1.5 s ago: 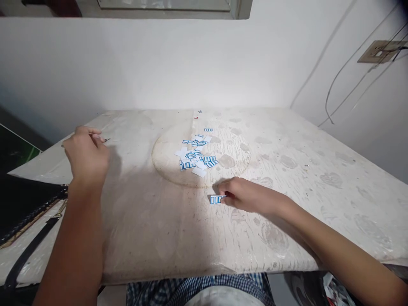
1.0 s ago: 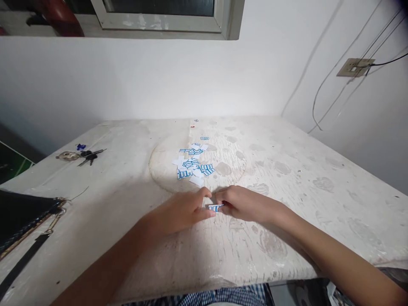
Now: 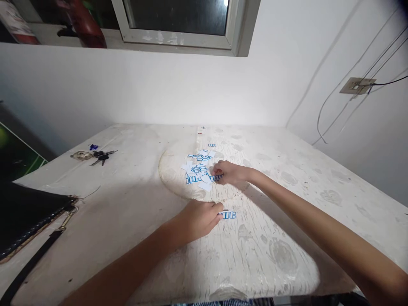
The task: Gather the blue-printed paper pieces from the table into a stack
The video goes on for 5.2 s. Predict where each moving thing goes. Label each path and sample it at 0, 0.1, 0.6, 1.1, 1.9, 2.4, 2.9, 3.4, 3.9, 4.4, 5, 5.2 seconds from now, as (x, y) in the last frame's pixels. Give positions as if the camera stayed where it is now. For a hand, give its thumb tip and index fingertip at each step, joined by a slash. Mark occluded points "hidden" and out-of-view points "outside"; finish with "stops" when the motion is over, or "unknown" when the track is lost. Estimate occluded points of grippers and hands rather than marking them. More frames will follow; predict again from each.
blue-printed paper piece: (216, 178) (214, 179) (218, 177) (222, 184) hidden hidden hidden hidden hidden hidden hidden hidden
left hand: (220, 216)/(214, 220) (220, 215)/(214, 220) (219, 215)/(215, 218) (221, 214)/(215, 219) (223, 219)/(216, 221) (221, 224)/(210, 220) (223, 220)/(211, 220) stops
right hand: (221, 182)/(214, 178) (218, 182)/(213, 178) (220, 181)/(218, 183) (228, 187)/(222, 187) (234, 215)/(226, 213) (235, 216)/(227, 219) unknown

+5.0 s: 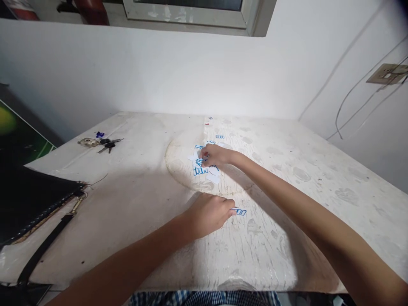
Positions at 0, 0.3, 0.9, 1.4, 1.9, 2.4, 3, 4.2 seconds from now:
small bunch of blue-printed paper pieces: (203, 160) (204, 161) (240, 173) (248, 179) (251, 180) (243, 205) (253, 205) hidden
blue-printed paper piece: hidden hidden (245, 186) (255, 192) (259, 192) (258, 183) stops
right hand: (204, 167)/(203, 162) (205, 165)/(204, 163) (236, 174)/(238, 173) (243, 179)/(244, 179) (248, 181)/(251, 182) (242, 207)/(247, 209) (252, 209)/(250, 212) (244, 206)/(239, 205)

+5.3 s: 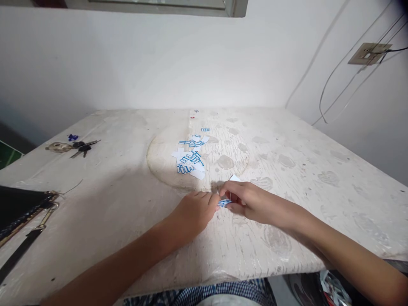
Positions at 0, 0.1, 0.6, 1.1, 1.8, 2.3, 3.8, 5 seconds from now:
blue-printed paper piece: (235, 178) (235, 178) (235, 178) (229, 187) (226, 206) hidden hidden hidden
left hand: (218, 206)/(215, 209) (218, 206)/(216, 209) (214, 206)/(213, 211) (213, 204)/(211, 212) (220, 215)/(212, 211) (217, 201)/(209, 206) (214, 202)/(213, 203) (213, 203)/(211, 210)
right hand: (233, 204)/(223, 202) (232, 204)/(224, 203) (230, 205)/(229, 205) (239, 187)/(230, 183) (230, 202)/(227, 208) (233, 197)/(220, 204) (239, 184)/(233, 187) (224, 198)/(213, 183)

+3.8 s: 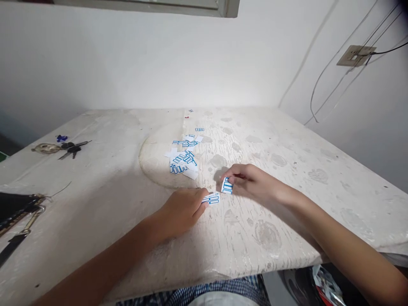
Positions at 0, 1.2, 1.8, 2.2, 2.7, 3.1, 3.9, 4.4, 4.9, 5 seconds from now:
blue-printed paper piece: hidden hidden hidden (181, 158) (188, 164) hidden hidden hidden hidden hidden
pair of blue-printed paper pieces: hidden hidden hidden hidden hidden hidden (187, 157) (207, 158) (214, 181) (216, 186)
left hand: (206, 203)/(205, 203) (205, 203)/(204, 210) (203, 205)/(203, 209) (203, 206)/(204, 209) (206, 207)/(203, 209) (208, 213)/(200, 213) (205, 207)/(202, 210) (205, 207)/(202, 209) (206, 206)/(203, 208) (206, 208)/(205, 206)
right hand: (230, 183)/(224, 187) (215, 198)/(204, 183) (186, 162)/(175, 161) (187, 164)/(179, 162) (193, 167)/(193, 166) (212, 207)/(217, 204) (190, 164)/(181, 152) (205, 158)/(203, 150) (215, 181)/(213, 170) (217, 189)/(214, 177)

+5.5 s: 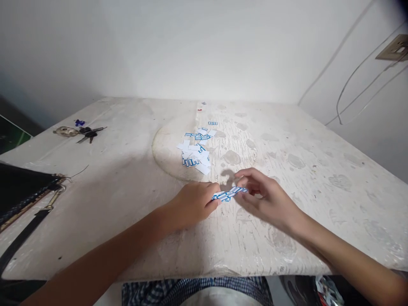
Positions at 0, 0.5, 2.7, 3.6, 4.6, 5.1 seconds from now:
right hand: (238, 195)/(233, 181) (234, 198)/(224, 184) (244, 179)/(233, 170) (192, 135)/(190, 132) (224, 167)/(225, 165) (199, 131)/(199, 129)

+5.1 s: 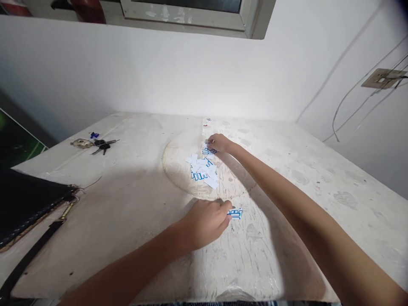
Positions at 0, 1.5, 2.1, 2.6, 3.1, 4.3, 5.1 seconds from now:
blue-printed paper piece: (210, 149) (250, 193) (260, 186) hidden hidden hidden hidden
left hand: (228, 214)/(224, 218) (231, 212)/(227, 214) (230, 212)/(226, 214) (235, 225)/(228, 216) (232, 217)/(227, 217) stops
right hand: (207, 145)/(207, 143) (244, 197)/(243, 193) (265, 185)/(257, 183) (254, 213)/(253, 216) (242, 218)/(238, 203) (243, 196)/(238, 189) (245, 198)/(241, 190)

